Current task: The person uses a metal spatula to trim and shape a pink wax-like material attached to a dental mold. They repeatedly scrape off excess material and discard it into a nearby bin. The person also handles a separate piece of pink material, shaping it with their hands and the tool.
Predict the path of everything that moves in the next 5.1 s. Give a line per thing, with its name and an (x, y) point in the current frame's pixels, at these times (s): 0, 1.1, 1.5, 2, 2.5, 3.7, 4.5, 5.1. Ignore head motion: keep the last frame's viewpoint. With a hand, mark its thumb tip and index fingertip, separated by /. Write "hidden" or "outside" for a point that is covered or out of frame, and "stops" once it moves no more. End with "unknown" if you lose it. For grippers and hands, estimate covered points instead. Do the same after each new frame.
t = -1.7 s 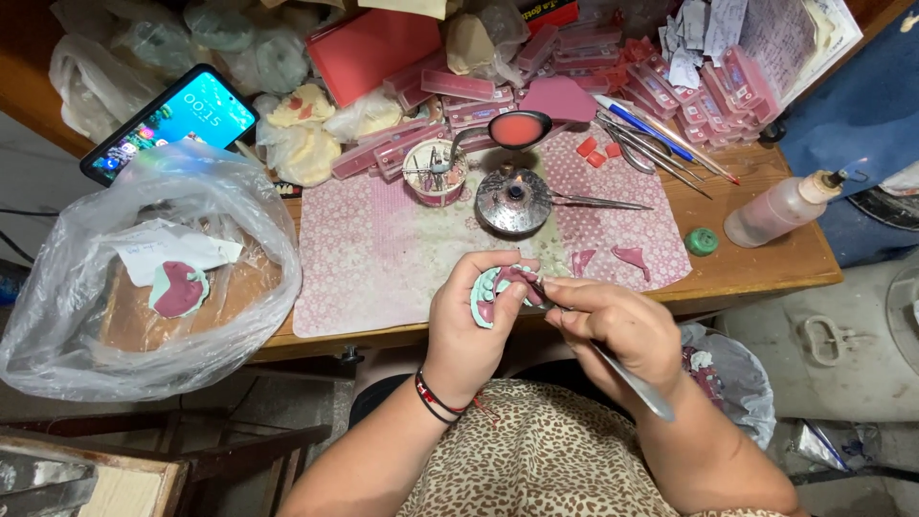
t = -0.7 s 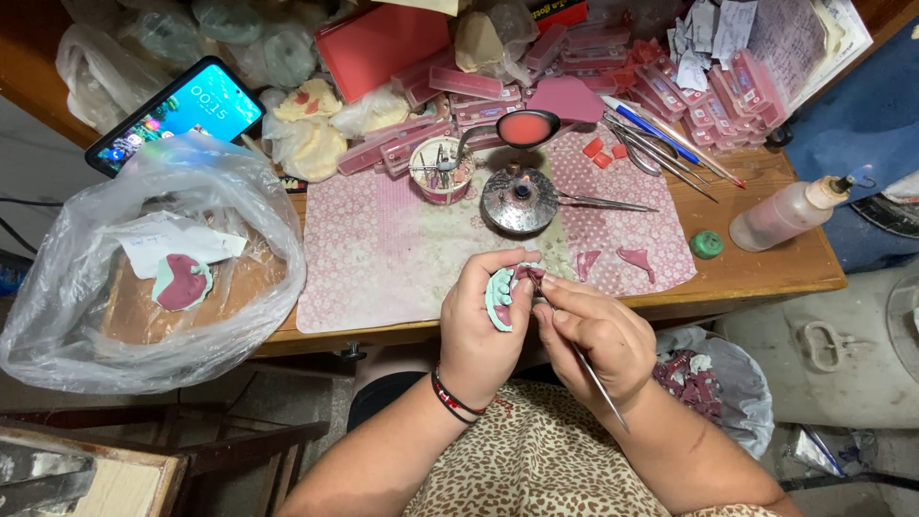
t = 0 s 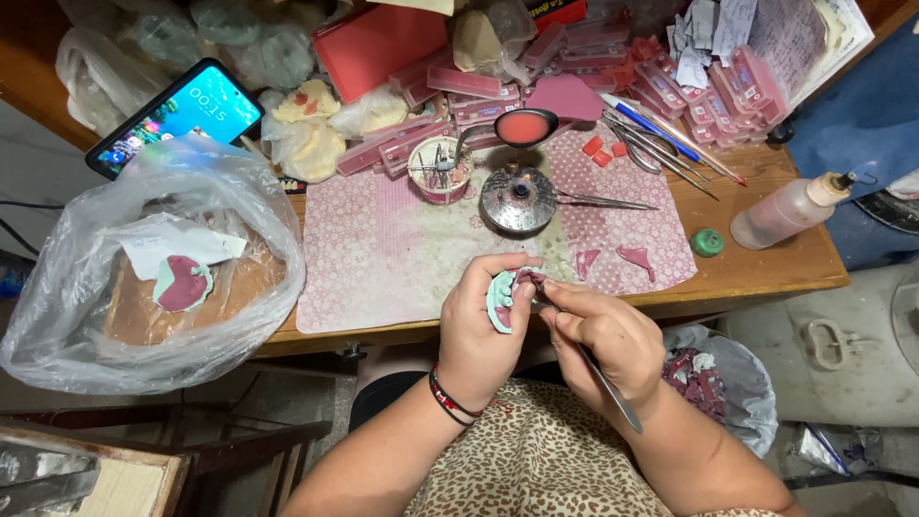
flat metal spatula knife: (602, 376) (588, 377) (592, 374) (577, 347) (614, 337) (782, 272) (617, 348) (718, 322)
plastic squeeze-bottle alcohol torch: (785, 211) (785, 211) (785, 211) (785, 211) (785, 211) (778, 220) (583, 299) (691, 258)
left hand: (525, 283)/(522, 259) (520, 288)/(521, 260) (526, 287)/(522, 261) (525, 293)/(527, 265) (538, 298)/(539, 274) (531, 289)/(536, 263) (487, 234)/(532, 241) (528, 271)/(540, 254)
right hand: (547, 310)/(562, 333) (533, 309)/(548, 330) (537, 309)/(549, 329) (541, 290)/(553, 312) (585, 281)/(612, 300) (741, 233)/(810, 242) (571, 326)/(623, 331) (665, 284)/(731, 285)

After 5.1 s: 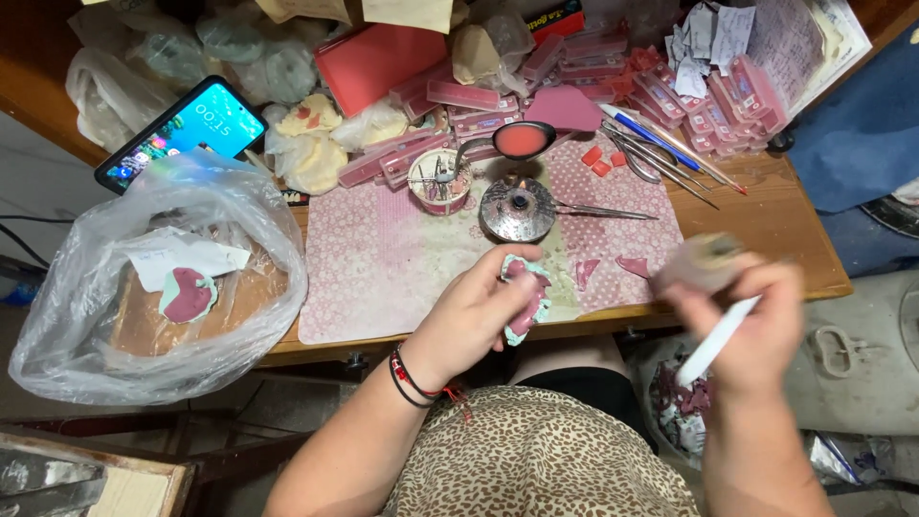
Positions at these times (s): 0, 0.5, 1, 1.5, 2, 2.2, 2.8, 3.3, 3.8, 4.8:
green dental mold with pink wax, horseshoe-shaped: (526, 296) (525, 308) (524, 309) (521, 309) (524, 311) (525, 311) (522, 312) (529, 323) stops
flat metal spatula knife: (725, 330) (818, 267) (637, 347) (610, 396) (612, 398) (613, 396) (620, 388) (645, 371) (637, 382) (618, 387)
plastic squeeze-bottle alcohol torch: (696, 267) (782, 213) stops
left hand: (533, 280)/(544, 262) (531, 298)/(536, 278) (533, 298)/(534, 275) (535, 298)/(530, 275) (536, 299)/(534, 277) (535, 300)/(533, 277) (533, 299)/(528, 279) (535, 310)/(542, 286) (544, 307)/(548, 283) (535, 307)/(534, 286)
right hand: (671, 292)/(738, 293) (777, 228)/(847, 238) (582, 331)/(604, 303) (545, 337)/(577, 353) (548, 337)/(576, 351) (548, 335)/(579, 354) (552, 334)/(581, 354) (568, 332)/(585, 347) (560, 336)/(585, 354) (552, 338)/(583, 357)

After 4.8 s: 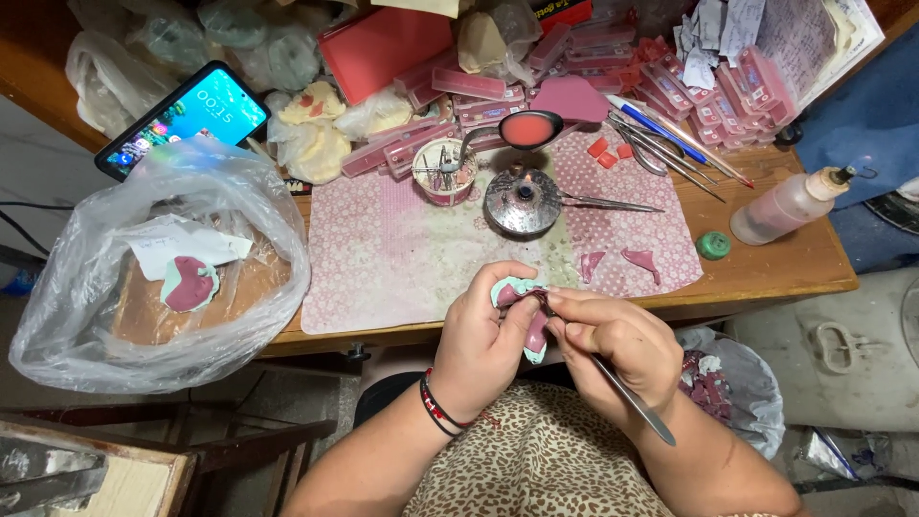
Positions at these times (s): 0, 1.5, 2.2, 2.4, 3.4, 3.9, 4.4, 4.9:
flat metal spatula knife: (615, 379) (613, 372) (589, 388) (586, 388) (588, 384) (604, 380) (625, 365) (575, 364)
right hand: (550, 330)/(580, 349) (550, 315)/(565, 336) (530, 325)/(545, 343) (527, 322)/(542, 341) (534, 318)/(549, 342) (540, 323)/(556, 340) (555, 327)/(570, 335) (535, 308)/(545, 334)

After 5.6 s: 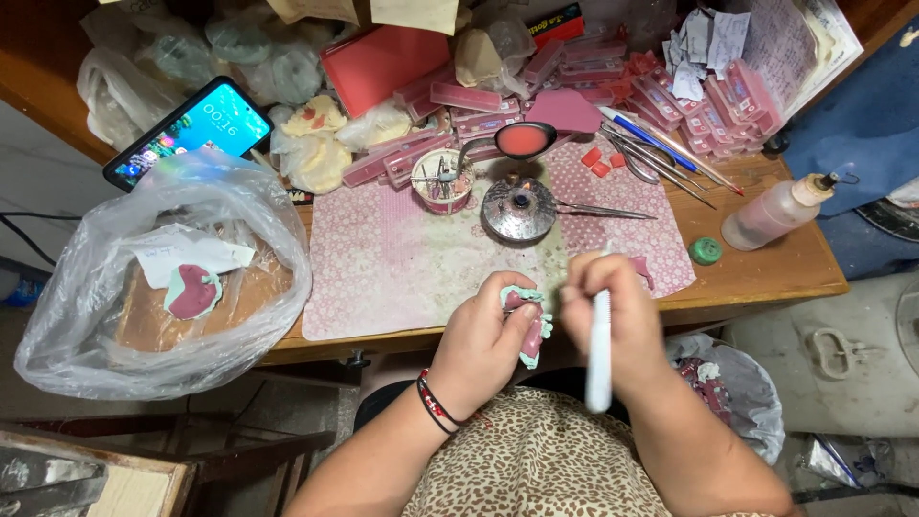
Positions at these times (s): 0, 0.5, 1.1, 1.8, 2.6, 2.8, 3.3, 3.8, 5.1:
green dental mold with pink wax, horseshoe-shaped: (527, 319) (512, 319) (471, 290) (442, 278) stops
flat metal spatula knife: (600, 336) (818, 393) (659, 387) (757, 365) (755, 370) (732, 376) (699, 404) (653, 415) (793, 426)
small triangular pink wax scrap: (588, 267) (588, 267) (588, 267) (692, 301) (609, 303) (604, 299) (615, 337) (582, 343) hidden
left hand: (527, 308)/(533, 293) (522, 312)/(516, 292) (481, 294)/(478, 253) (443, 262)/(449, 224) (601, 314)/(597, 322) (592, 314)/(586, 323) (598, 342)/(593, 342) (587, 359)/(586, 360) (632, 276)/(645, 255)
right hand: (566, 294)/(586, 300) (784, 348)/(824, 356) (613, 323)/(639, 355) (709, 301)/(749, 322) (700, 304)/(754, 330) (675, 309)/(729, 336) (627, 358)/(690, 384) (616, 389)/(655, 407) (775, 384)/(804, 405)

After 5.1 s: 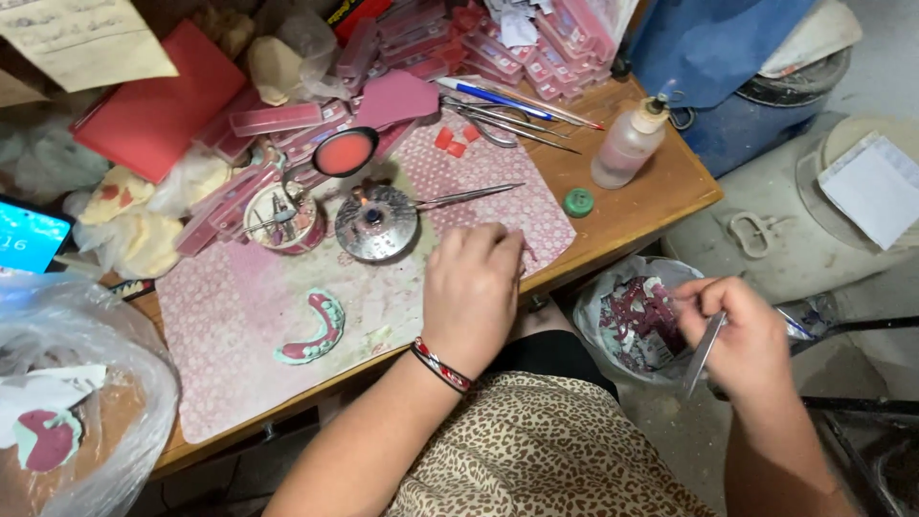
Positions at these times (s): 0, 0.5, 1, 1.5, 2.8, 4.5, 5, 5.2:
flat metal spatula knife: (707, 345) (648, 354) (660, 374) (667, 366) (732, 346) hidden (833, 347) (865, 363)
elongated pink wax scrap: hidden (545, 281) (574, 310) (582, 320) hidden hidden hidden hidden
large curled pink wax piece: hidden hidden hidden hidden hidden (666, 297) (747, 295) (762, 306)
left hand: (511, 258)/(517, 232) (543, 288)/(540, 282) (577, 328)/(572, 316) (582, 324)/(576, 318) (686, 344)/(672, 329) (569, 297)/(558, 303) (680, 333)/(656, 327) (734, 332)/(725, 323)
right hand: (684, 308)/(711, 322) (599, 303)/(641, 326) (584, 326)/(644, 333) (589, 320)/(650, 323) (703, 321)/(736, 330) (660, 307)/(664, 303) (750, 315)/(796, 326) (764, 329)/(816, 336)

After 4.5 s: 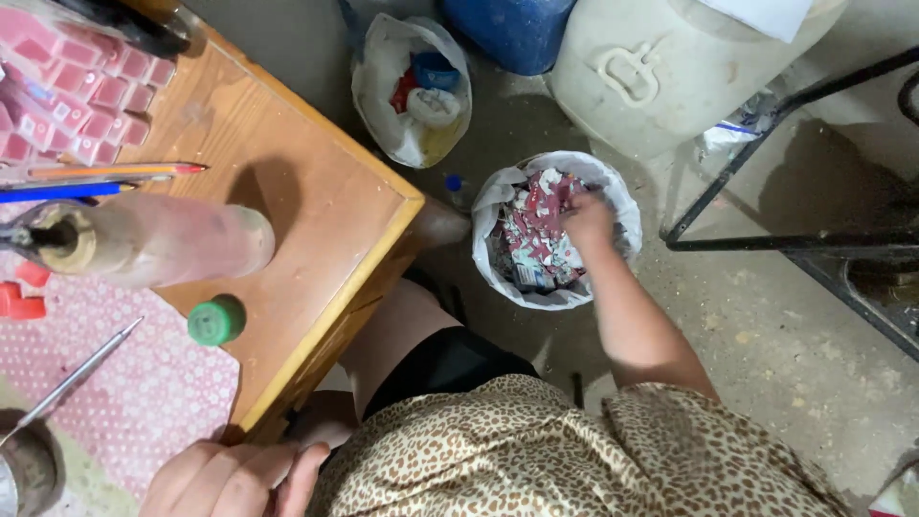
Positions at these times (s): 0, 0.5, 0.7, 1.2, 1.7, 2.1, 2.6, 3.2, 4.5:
flat metal spatula knife: hidden (717, 283) (745, 327) outside outside outside outside (573, 495) (536, 507)
large curled pink wax piece: (563, 204) (598, 245) (601, 283) (429, 515) outside outside (354, 513) (434, 434) (425, 435)
left hand: (313, 434)/(292, 459) (428, 483)/(398, 480) (496, 460)/(491, 434) outside outside outside outside/(348, 510) (443, 446)/(453, 436) (442, 452)/(437, 423)
right hand: (560, 219)/(564, 210) (609, 272)/(667, 267) (612, 314)/(678, 303) (464, 450)/(561, 511) outside outside (372, 492)/outside (489, 437)/(549, 460) (448, 443)/(517, 468)

